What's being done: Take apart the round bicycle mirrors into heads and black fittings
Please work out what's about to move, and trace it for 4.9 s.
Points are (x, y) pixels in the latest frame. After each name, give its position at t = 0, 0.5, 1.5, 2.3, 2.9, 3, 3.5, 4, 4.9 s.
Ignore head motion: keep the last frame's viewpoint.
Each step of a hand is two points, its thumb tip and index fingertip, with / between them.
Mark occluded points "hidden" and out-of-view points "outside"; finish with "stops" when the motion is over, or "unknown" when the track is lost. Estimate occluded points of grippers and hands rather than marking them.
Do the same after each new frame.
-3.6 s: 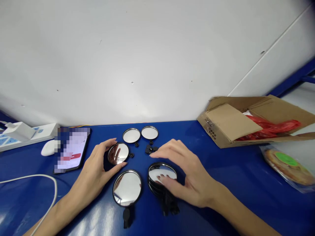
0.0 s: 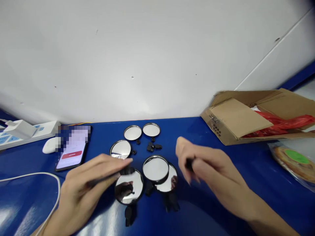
round black-rimmed mirror head: (106, 177) (99, 151) (104, 152) (109, 148) (118, 152) stops
round black-rimmed mirror head: (156, 169) (146, 154) (146, 154) (146, 154) (146, 154) (146, 154) (146, 154) (146, 154) hidden
small black plastic fitting: (190, 164) (161, 147) (162, 156) stops
small black plastic fitting: (150, 189) (140, 172) (140, 172) (140, 172) (140, 172) (140, 172) (140, 172) (140, 172) hidden
left hand: (117, 172)/(131, 165) (104, 150)/(113, 143) (111, 152)/(117, 138) (102, 150)/(112, 134) (124, 161)/(120, 131) (125, 162)/(120, 130) (122, 159)/(119, 132) (121, 159)/(118, 132) (121, 159)/(116, 129)
right hand: (182, 159)/(184, 180) (163, 146)/(162, 149) (164, 148)/(161, 148) (165, 149)/(159, 152) (165, 150)/(159, 155) (165, 150)/(160, 156) (165, 151)/(159, 156) (156, 156)/(150, 160) (141, 167)/(140, 173)

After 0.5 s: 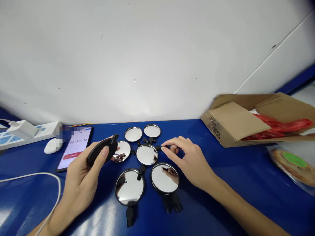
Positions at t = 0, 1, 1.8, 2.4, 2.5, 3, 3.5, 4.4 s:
round black-rimmed mirror head: (102, 151) (106, 152) (111, 149) (120, 153) stops
small black plastic fitting: (162, 148) (164, 157) stops
left hand: (107, 150)/(115, 144) (113, 153)/(119, 139) (104, 150)/(114, 134) (126, 162)/(122, 132) (126, 163)/(122, 131) (124, 160)/(121, 133) (123, 159)/(120, 133) (123, 160)/(118, 130)
right hand: (164, 148)/(163, 150) (165, 150)/(162, 149) (166, 150)/(160, 153) (167, 151)/(161, 156) (167, 152)/(161, 157) (166, 153)/(160, 157) (157, 158)/(152, 161) (142, 168)/(141, 174)

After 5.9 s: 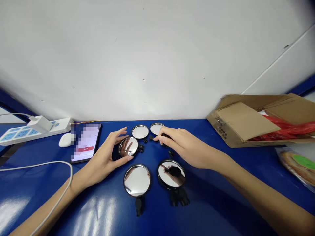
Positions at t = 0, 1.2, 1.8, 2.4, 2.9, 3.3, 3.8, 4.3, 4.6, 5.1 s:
round black-rimmed mirror head: (167, 137) (181, 139) (192, 142) (188, 144) (188, 142) (199, 153) (184, 146) (153, 157) (139, 159) (134, 170)
small black plastic fitting: (171, 153) (171, 153) (171, 153) (171, 156) (165, 156) stops
small black plastic fitting: hidden hidden hidden hidden hidden hidden (174, 160) (173, 150) (163, 158) (156, 173)
left hand: (131, 155)/(128, 129) (131, 156)/(128, 129) (130, 157)/(127, 128) (129, 157)/(126, 127) (130, 158)/(126, 128) (130, 158)/(127, 128) (126, 153)/(124, 128) (138, 175)/(141, 150) (138, 160)/(138, 162) (146, 174)/(137, 162)
right hand: (158, 136)/(161, 146) (170, 136)/(168, 145) (179, 139)/(179, 151) (177, 141)/(179, 156) (177, 139)/(177, 151) (181, 132)/(188, 147) (181, 130)/(176, 136) (168, 145)/(165, 145) (159, 157)/(159, 158) (158, 170)/(150, 167)

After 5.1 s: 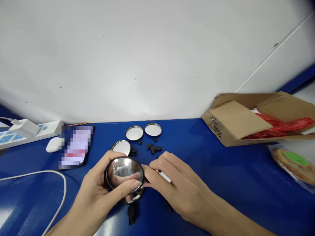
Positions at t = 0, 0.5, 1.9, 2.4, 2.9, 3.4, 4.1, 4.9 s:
round black-rimmed mirror head: (125, 175) (126, 187) (117, 158) (141, 126) (154, 129) stops
small black plastic fitting: (149, 177) (152, 197) hidden (164, 155) stops
left hand: (138, 179)/(129, 166) (133, 199)/(130, 181) (126, 161)/(124, 141) (114, 149)/(111, 132) (113, 151)/(111, 136) (112, 152)/(112, 137) (121, 169)/(125, 154) (126, 204)/(136, 176)
right hand: (150, 175)/(142, 171) (146, 204)/(153, 203) (142, 160)/(137, 153) (154, 134)/(151, 135) (159, 134)/(160, 138) (154, 137)/(159, 140) (151, 167)/(159, 160) (177, 222)/(151, 168)

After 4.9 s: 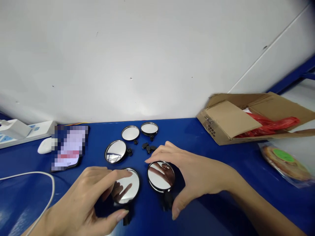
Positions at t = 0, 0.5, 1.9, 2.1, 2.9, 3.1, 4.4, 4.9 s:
round black-rimmed mirror head: (161, 175) (152, 172) (117, 192) (116, 208) (101, 165) (103, 168) (123, 161) (133, 129)
small black plastic fitting: (168, 200) (160, 200) (144, 193) (143, 221) (158, 154) (158, 154) hidden hidden
left hand: (121, 204)/(131, 176) (122, 194)/(129, 185) (128, 196)/(123, 190) (128, 221)/(120, 208) (119, 160)/(109, 163) (121, 162)/(111, 165) (118, 163)/(119, 157) (110, 155)/(112, 150)
right hand: (171, 221)/(147, 167) (156, 221)/(139, 163) (140, 188)/(141, 192) (134, 230)/(149, 223) (150, 156)/(147, 156) (149, 157)/(148, 158) (144, 162)/(141, 161) (139, 134)/(141, 137)

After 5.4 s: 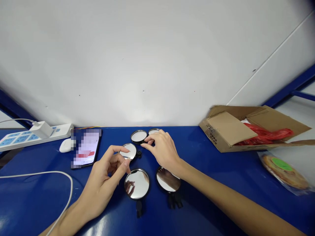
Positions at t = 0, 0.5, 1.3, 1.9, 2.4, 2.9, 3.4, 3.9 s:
round black-rimmed mirror head: (168, 179) (168, 179) (165, 179) (142, 168) (141, 168) (137, 181) (138, 197) hidden
small black plastic fitting: (178, 201) (178, 201) (169, 189) (162, 179) (160, 178) (156, 190) (160, 218) (193, 141)
left hand: (129, 157)/(128, 155) (136, 170)/(137, 178) (135, 177)/(142, 177) (138, 169)/(136, 174) (137, 166)/(137, 170) (138, 178)/(137, 168) (142, 188)/(146, 180) unknown
right hand: (142, 144)/(145, 144) (159, 162)/(161, 161) (153, 194)/(156, 166) (151, 182)/(158, 170) (152, 178)/(159, 173) (150, 193)/(155, 189) (158, 225)/(166, 227) (187, 139)/(180, 149)

